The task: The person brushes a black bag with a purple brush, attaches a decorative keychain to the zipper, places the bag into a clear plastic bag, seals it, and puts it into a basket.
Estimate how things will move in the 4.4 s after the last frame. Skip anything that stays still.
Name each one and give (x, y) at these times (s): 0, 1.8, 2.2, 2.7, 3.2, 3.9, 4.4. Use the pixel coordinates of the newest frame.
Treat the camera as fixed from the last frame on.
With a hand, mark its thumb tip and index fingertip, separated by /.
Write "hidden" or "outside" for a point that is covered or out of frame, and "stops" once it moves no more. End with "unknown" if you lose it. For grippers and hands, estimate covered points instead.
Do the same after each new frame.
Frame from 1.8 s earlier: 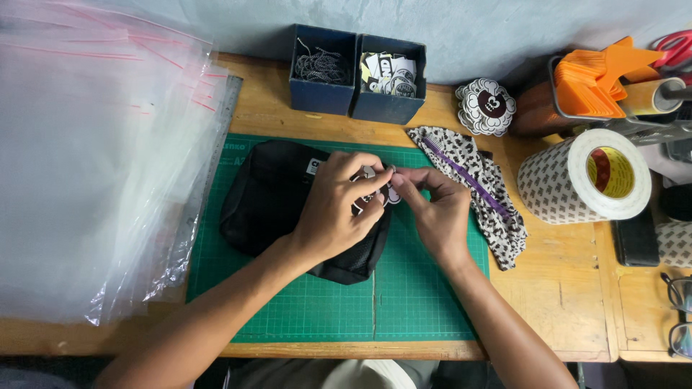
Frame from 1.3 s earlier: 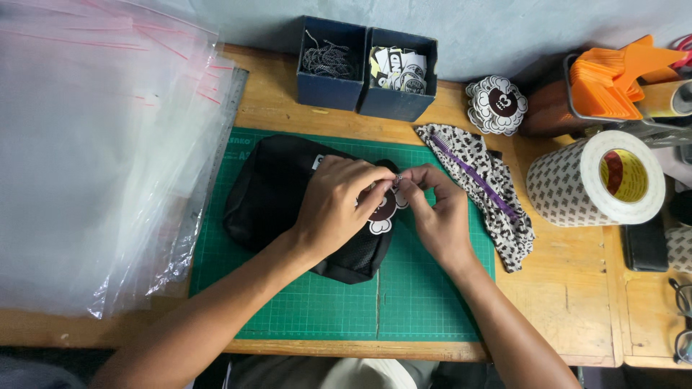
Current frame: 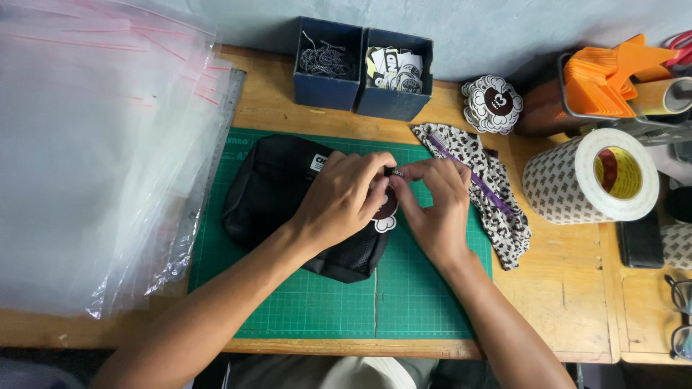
black zippered pouch: (297, 205) (349, 211) (338, 208) (342, 215) (328, 225) (337, 224) (342, 232)
skull and crossbones keychain tag: (384, 205) (393, 227) stops
clear plastic zip bag: hidden hidden hidden hidden hidden (136, 173) (210, 162)
left hand: (388, 186)/(395, 168) (334, 170)/(332, 148) (322, 157)/(322, 149) (332, 150)/(332, 142) (177, 121)/(156, 109) (148, 119)/(145, 115) (279, 195)/(283, 199)

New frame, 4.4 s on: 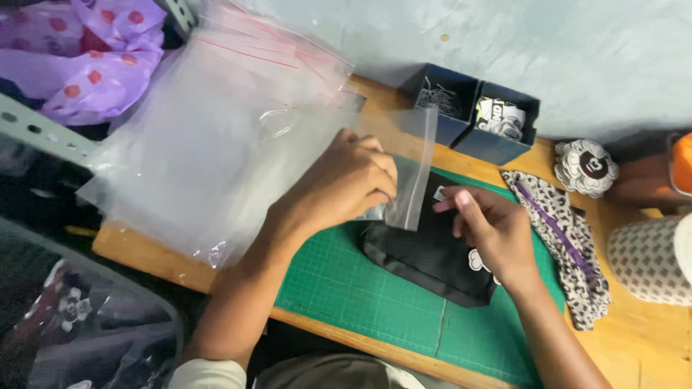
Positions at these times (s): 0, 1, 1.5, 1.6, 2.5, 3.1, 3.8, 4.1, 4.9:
black zippered pouch: (432, 243) (432, 243) (437, 237) (437, 233) (465, 237) (464, 246) (465, 251) (450, 249) (460, 259)
clear plastic zip bag: (341, 162) (374, 166) (363, 122) (367, 122) (357, 130) (364, 135) (371, 142) (355, 155) (368, 167)
left hand: (388, 202)/(390, 206) (418, 202)/(405, 207) (388, 149)/(388, 148) (394, 158)/(392, 156) (396, 199)/(394, 200) (404, 206)/(400, 207) (394, 226)/(394, 229) (413, 228)/(413, 230) (424, 235)/(426, 236)
right hand: (453, 200)/(440, 200) (433, 208)/(431, 213) (437, 197)/(458, 175) (439, 202)/(463, 173) (492, 207)/(486, 207) (479, 214)/(477, 214) (470, 214)/(466, 208) (455, 214)/(452, 208) (461, 220)/(448, 192)

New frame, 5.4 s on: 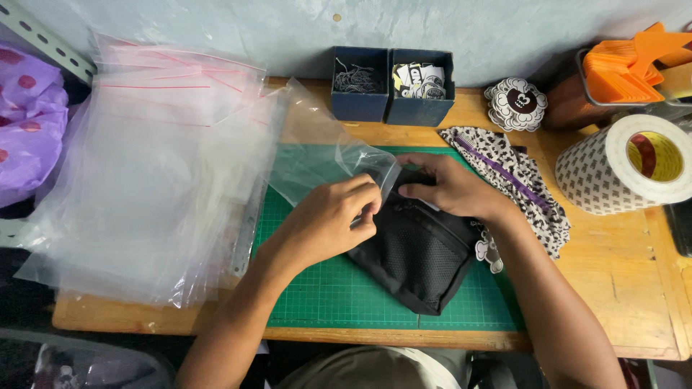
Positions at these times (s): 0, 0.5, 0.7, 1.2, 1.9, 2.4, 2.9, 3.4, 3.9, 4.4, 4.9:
black zippered pouch: (411, 240) (410, 241) (412, 245) (412, 245) (408, 239) (405, 231) (390, 217) (388, 211) (368, 206) (338, 214) (331, 210)
skull and crossbones keychain tag: (489, 251) (489, 251) (489, 251) (489, 251) (489, 251) (489, 251) (489, 251) (477, 192) (432, 197) (419, 206) (397, 191)
clear plastic zip bag: (303, 151) (303, 146) (306, 146) (309, 144) (314, 174) (311, 192) (315, 198) (308, 198) (309, 200) (321, 212) (329, 212)
left hand: (368, 221)/(368, 223) (366, 222)/(378, 199) (368, 226)/(388, 201) (366, 226)/(385, 197) (380, 240)/(401, 216) (371, 246)/(392, 221) (388, 228)/(399, 220) (386, 212)/(383, 208) (391, 210)/(398, 202) (406, 214)/(421, 209) (422, 223)/(429, 220)
right hand: (399, 197)/(385, 177) (393, 185)/(395, 178) (395, 191)/(400, 184) (391, 193)/(394, 159) (403, 203)/(401, 184) (449, 218)/(451, 189) (422, 212)/(428, 179) (472, 195)/(457, 170) (427, 198)/(433, 178) (404, 207)/(404, 196) (405, 224)/(397, 216)

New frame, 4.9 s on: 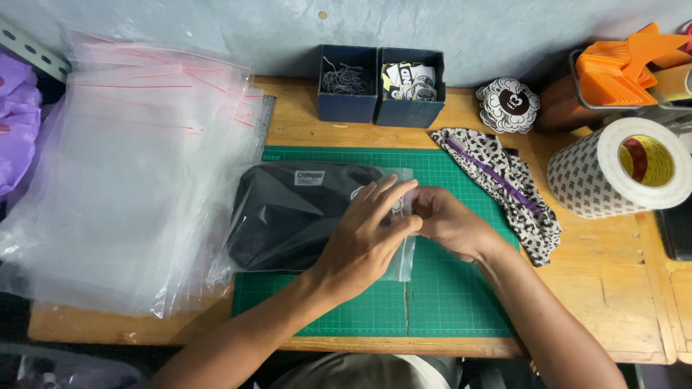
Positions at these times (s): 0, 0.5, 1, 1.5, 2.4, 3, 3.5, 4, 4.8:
skull and crossbones keychain tag: (384, 202) (372, 192) (371, 204) (359, 194) (371, 194) stops
clear plastic zip bag: (316, 219) (331, 218) (340, 219) (341, 221) (344, 217) (344, 212) (342, 213) (342, 211) (342, 207)
black and white logo sticker: hidden hidden hidden hidden hidden hidden (399, 73) (440, 96) (440, 175)
left hand: (411, 231)/(419, 228) (424, 244)/(416, 189) (416, 257)/(402, 185) (419, 265)/(413, 189) (377, 289)/(383, 171) (376, 271)/(373, 174) (375, 268)/(373, 175) (374, 267)/(374, 174) (370, 261)/(370, 172)
right hand: (395, 229)/(387, 221) (396, 206)/(390, 181) (395, 211)/(400, 190) (391, 218)/(397, 196) (396, 206)/(396, 188) (423, 106)/(419, 99) (400, 78)/(397, 72) (456, 102)/(455, 96) (453, 195)/(449, 190)

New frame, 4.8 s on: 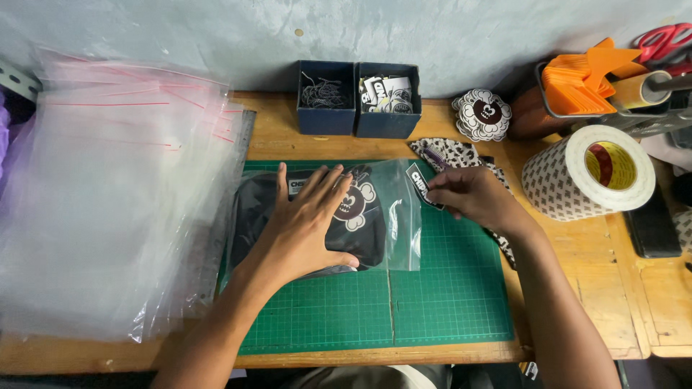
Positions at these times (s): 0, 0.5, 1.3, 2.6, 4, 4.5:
black and white logo sticker: (419, 184) (399, 218) (359, 215) (345, 217) stops
left hand: (354, 271)/(351, 183) (355, 272)/(351, 181) (359, 278)/(352, 181) (369, 307)/(388, 205) (374, 298)/(383, 198) (373, 296)/(382, 195)
right hand: (433, 203)/(429, 198) (420, 229)/(408, 221) (390, 228)/(382, 206) (415, 180)/(415, 191) (408, 203)/(424, 225) (408, 196)/(412, 209)

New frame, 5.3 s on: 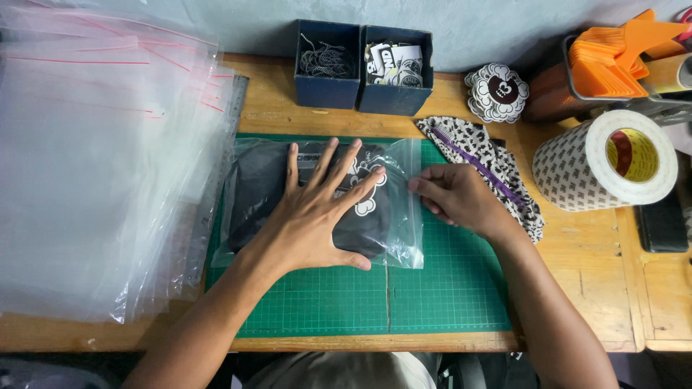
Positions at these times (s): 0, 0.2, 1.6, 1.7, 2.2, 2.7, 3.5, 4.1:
black zippered pouch: (310, 203) (309, 202) (298, 189) (300, 189) (301, 191) (328, 210) (339, 208) (339, 207)
clear plastic zip bag: (323, 203) (323, 203) (308, 189) (309, 189) (310, 191) (339, 212) (342, 205) (343, 204)
left hand: (370, 280)/(384, 176) (371, 278)/(383, 176) (360, 260)/(369, 161) (360, 260)/(369, 160) (359, 265)/(371, 163) (394, 278)/(400, 173) (375, 224)/(363, 154) (373, 224)/(362, 155)
right hand: (411, 190)/(419, 209) (410, 189)/(423, 208) (396, 213)/(413, 230) (397, 215)/(415, 232) (402, 241)/(422, 251) (415, 186)/(415, 165) (369, 211)/(360, 154) (362, 213)/(361, 151)

